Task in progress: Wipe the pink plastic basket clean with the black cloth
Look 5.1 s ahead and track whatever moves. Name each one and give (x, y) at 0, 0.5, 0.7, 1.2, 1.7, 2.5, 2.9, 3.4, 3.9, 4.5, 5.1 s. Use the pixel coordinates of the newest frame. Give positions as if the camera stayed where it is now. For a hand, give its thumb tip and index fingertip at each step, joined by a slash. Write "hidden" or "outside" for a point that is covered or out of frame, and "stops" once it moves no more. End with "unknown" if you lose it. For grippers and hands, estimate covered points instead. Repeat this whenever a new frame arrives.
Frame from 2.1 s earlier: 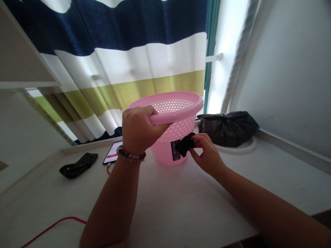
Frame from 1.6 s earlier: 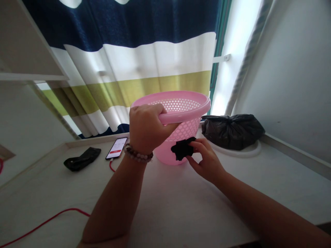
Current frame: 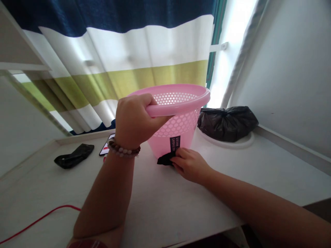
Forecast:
pink plastic basket: (172, 124) (171, 122) (170, 121) (165, 122) (164, 124) (159, 126) (161, 125) (162, 124) stops
black cloth: (167, 159) (184, 144) (185, 142) (187, 149) (188, 145) (176, 144) (170, 163) (178, 154) (182, 141) (174, 163) (178, 160)
left hand: (172, 113)/(154, 116) (171, 114)/(152, 117) (171, 113)/(152, 117) (169, 113)/(150, 115) (169, 112)/(151, 117) (171, 111)/(150, 117) (169, 113)/(149, 116) (166, 113)/(148, 116) stops
right hand: (176, 163)/(172, 162) (192, 144)/(189, 143) (185, 150)/(189, 140) (188, 151)/(189, 148) (187, 147)/(189, 144) (182, 150)/(176, 143) (175, 164)/(170, 162) (184, 156)/(179, 153) (187, 146)/(183, 141) (178, 162)/(175, 160) (182, 160)/(179, 158)

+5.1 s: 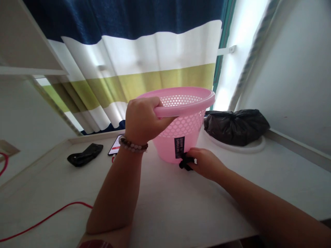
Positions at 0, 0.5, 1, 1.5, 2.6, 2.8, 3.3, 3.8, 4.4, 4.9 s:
black cloth: (186, 162) (205, 141) (189, 157) (197, 145) (191, 149) (187, 166) (197, 148) (187, 166) (197, 145) (184, 167)
left hand: (177, 115)/(160, 118) (176, 118)/(160, 119) (173, 115)/(159, 117) (174, 114)/(171, 109) (178, 117)/(160, 116) stops
right hand: (190, 162)/(187, 161) (207, 145)/(206, 142) (192, 159)/(192, 157) (198, 149)/(198, 144) (195, 153)/(192, 148) (188, 165)/(192, 164) (198, 150)/(201, 151) (189, 166)/(190, 164) (201, 146)/(200, 145) (189, 167)/(190, 167)

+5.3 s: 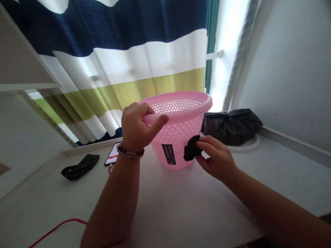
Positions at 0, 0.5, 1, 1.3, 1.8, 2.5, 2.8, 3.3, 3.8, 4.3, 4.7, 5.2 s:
black cloth: (192, 148) (179, 168) (183, 156) (177, 168) (190, 146) (181, 160) (194, 142) (185, 162) (196, 140) (183, 164) (181, 165) (184, 164)
left hand: (168, 117)/(153, 121) (166, 117)/(153, 122) (163, 117)/(151, 123) (165, 116)/(152, 122) (168, 114)/(170, 109) (177, 120)/(169, 110) (180, 121)/(177, 108) (178, 120)/(173, 110) (180, 123)/(175, 114) stops
right hand: (198, 154)/(194, 149) (186, 169)/(183, 168) (190, 160)/(184, 158) (184, 172)/(180, 169) (196, 152)/(191, 145) (187, 163)/(183, 160) (199, 149)/(196, 145) (191, 167)/(189, 163) (200, 147)/(200, 146) (188, 170)/(189, 168) (189, 169)/(188, 168) (188, 169)/(190, 165)

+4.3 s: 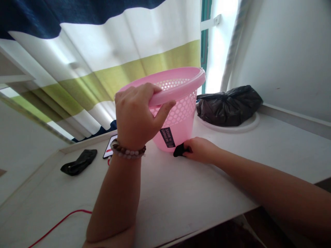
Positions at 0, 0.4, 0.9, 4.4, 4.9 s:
pink plastic basket: (168, 110) (167, 111) (167, 111) (149, 106) (157, 109)
black cloth: (180, 150) (179, 151) (182, 150) hidden (186, 132)
left hand: (171, 103)/(163, 98) (170, 103)/(162, 97) (171, 104)/(164, 97) (168, 109)/(162, 91) (165, 104)/(160, 95)

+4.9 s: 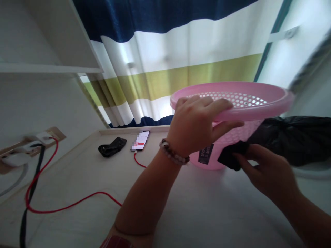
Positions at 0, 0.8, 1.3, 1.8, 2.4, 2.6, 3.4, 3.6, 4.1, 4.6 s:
pink plastic basket: (222, 125) (239, 125) (241, 124) (239, 127) (241, 129) (243, 130) (241, 131) (239, 131) (241, 130) (238, 131)
black cloth: (233, 155) (224, 152) (224, 166) (234, 159) (232, 156) (228, 160) (231, 157) (220, 172) (228, 158) (217, 174)
left hand: (245, 125)/(230, 110) (236, 121)/(225, 110) (230, 122)/(221, 110) (234, 122)/(219, 112) (241, 124)/(223, 113) (245, 124)/(225, 113) (241, 124)/(223, 115) (240, 124)/(223, 114) (248, 126)/(226, 115) (248, 125)/(225, 115)
right hand: (236, 156)/(239, 156) (233, 157)/(233, 156) (228, 168)/(231, 167) (240, 160)/(242, 161) (240, 159)/(245, 165) (233, 162)/(238, 165) (236, 158)/(241, 163) (223, 171)/(231, 174) (238, 161)/(241, 167) (223, 177)/(231, 180)

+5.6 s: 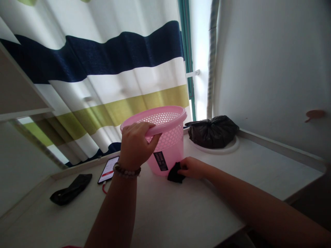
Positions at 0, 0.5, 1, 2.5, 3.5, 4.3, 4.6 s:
black cloth: (176, 173) (176, 173) (176, 173) (182, 151) stops
right hand: (180, 174)/(185, 174) (180, 173)/(185, 174) (180, 173)/(184, 174) (187, 149)/(190, 152) (188, 151)/(188, 150) (187, 153)/(184, 137) (187, 153)/(184, 137)

